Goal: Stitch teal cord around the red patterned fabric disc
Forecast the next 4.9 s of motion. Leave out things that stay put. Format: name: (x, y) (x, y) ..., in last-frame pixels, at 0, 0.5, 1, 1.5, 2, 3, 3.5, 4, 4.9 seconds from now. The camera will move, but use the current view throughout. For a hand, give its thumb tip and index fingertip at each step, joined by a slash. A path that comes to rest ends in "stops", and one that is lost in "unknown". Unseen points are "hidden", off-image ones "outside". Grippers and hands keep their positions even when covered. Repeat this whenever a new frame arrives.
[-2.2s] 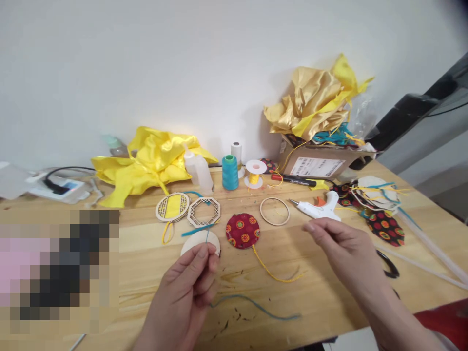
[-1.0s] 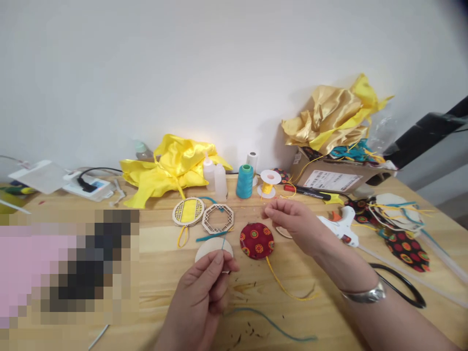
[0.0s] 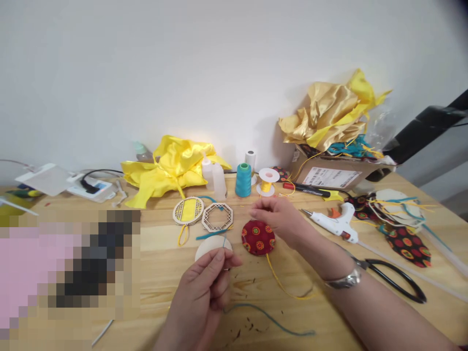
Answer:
teal cord: (252, 306) (261, 306) (263, 289) (241, 255) (241, 267) (262, 273) (253, 267) stops
sewing needle with thin thread: hidden (255, 226) hidden hidden hidden hidden hidden (246, 242) (244, 247)
left hand: (227, 250)/(230, 256) (247, 232)/(249, 231) (236, 233)/(237, 240) (215, 193)/(214, 206) (210, 235)/(209, 252) (239, 242)/(242, 255) (233, 241)/(235, 250) (241, 244)/(245, 240) (244, 247)/(248, 245)
right hand: (248, 212)/(250, 218) (261, 219)/(260, 228) (253, 198)/(250, 207) (251, 121)/(237, 140) (381, 124)/(341, 164) (251, 256)/(237, 258) (261, 251)/(266, 259) (252, 242)/(254, 249) (247, 250)/(250, 261)

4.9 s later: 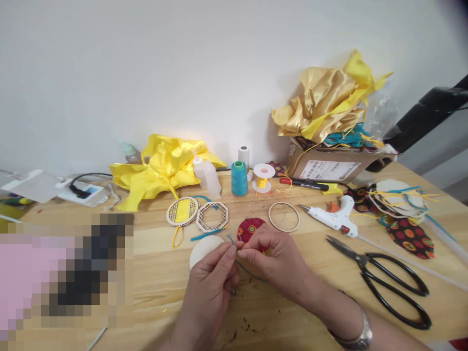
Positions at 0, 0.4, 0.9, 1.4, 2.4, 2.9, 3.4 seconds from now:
teal cord: (243, 268) (243, 267) (245, 270) (252, 275) (252, 274) (255, 277) (249, 268)
sewing needle with thin thread: (237, 248) (237, 248) (241, 239) (244, 246) (246, 240) (260, 233) (277, 223)
left hand: (236, 248)/(241, 245) (237, 248)/(241, 244) (238, 249)/(241, 246) (246, 253)/(253, 260) (245, 258)/(249, 263) (249, 258)/(253, 269) (244, 258)/(251, 262)
right hand: (240, 251)/(244, 262) (239, 252)/(242, 263) (244, 238)/(242, 244) (245, 240)/(245, 250) (247, 233)/(244, 247) (243, 248)/(250, 254) (288, 211)/(290, 222)

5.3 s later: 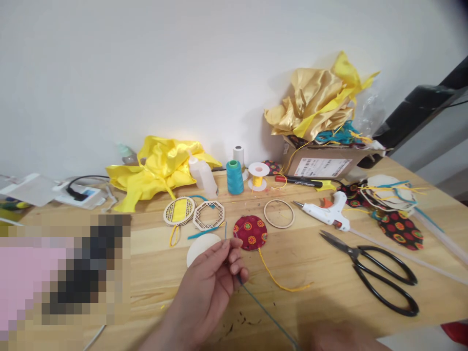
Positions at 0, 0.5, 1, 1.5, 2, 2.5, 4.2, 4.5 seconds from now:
black scissors: (366, 263) (366, 263) (366, 263) (366, 263) (366, 263) (366, 263) (285, 269) (277, 264)
left hand: (230, 242)/(239, 243) (233, 242)/(241, 244) (234, 242)/(236, 248) (236, 243)/(239, 261) (243, 248)/(242, 266) (242, 248)/(241, 256) (229, 244)/(233, 248) (230, 244)/(234, 250)

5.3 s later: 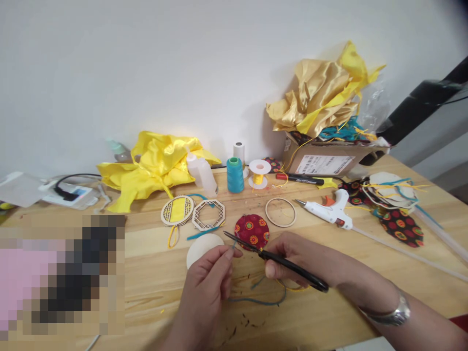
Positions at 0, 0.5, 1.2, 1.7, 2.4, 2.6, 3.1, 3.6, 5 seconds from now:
teal cord: (262, 301) (263, 302) (265, 303) (258, 304) (259, 308) (261, 310) (262, 312) (257, 309) (238, 297)
black scissors: (276, 258) (300, 262) (345, 253) (366, 262) stops
sewing needle with thin thread: hidden hidden hidden hidden (233, 178) (235, 105) hidden hidden (228, 244)
left hand: (234, 248)/(238, 255) (232, 248)/(236, 252) (228, 242)/(230, 251) (224, 242)/(227, 251) (222, 243)/(226, 254) (221, 243)/(225, 255) (219, 242)/(224, 252) (218, 241)/(224, 247) (231, 244)/(234, 247)
right hand: (259, 274)/(291, 277) (290, 274)/(301, 281) (331, 248)/(323, 250) (241, 250)/(242, 251) (235, 178)/(245, 185) (231, 95)/(243, 104) unknown

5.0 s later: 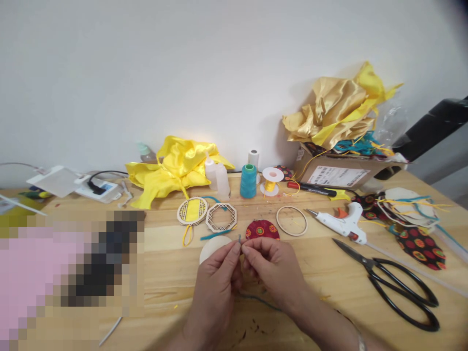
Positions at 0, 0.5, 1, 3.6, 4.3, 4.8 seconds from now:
teal cord: (253, 297) (254, 298) (259, 300) (257, 299) (267, 303) (269, 301)
left hand: (246, 246)/(249, 249) (248, 245)/(248, 253) (244, 244)/(251, 249) (234, 235)/(249, 240) (232, 235)/(253, 257) (248, 243)/(249, 250)
right hand: (242, 247)/(239, 254) (243, 248)/(248, 248) (254, 238)/(249, 239) unknown

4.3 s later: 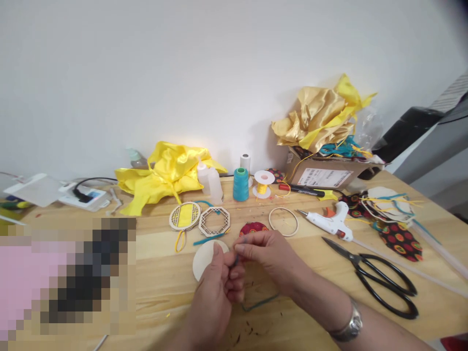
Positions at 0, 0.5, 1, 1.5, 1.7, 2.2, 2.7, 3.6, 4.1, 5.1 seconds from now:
black scissors: (367, 270) (367, 270) (362, 268) (349, 267) (342, 267) (302, 272) (278, 256) (280, 260) (366, 283) (370, 277)
left hand: (224, 239)/(246, 259) (241, 245)/(242, 252) (239, 245)/(241, 246) (238, 245)/(241, 246) (239, 244)/(241, 246) (239, 244)/(243, 246) (240, 247)/(245, 249) (240, 247)/(243, 251) (239, 245)/(245, 249) (242, 253)/(256, 252)
right hand: (233, 248)/(232, 252) (242, 221)/(243, 231) (369, 271)/(359, 260) unknown

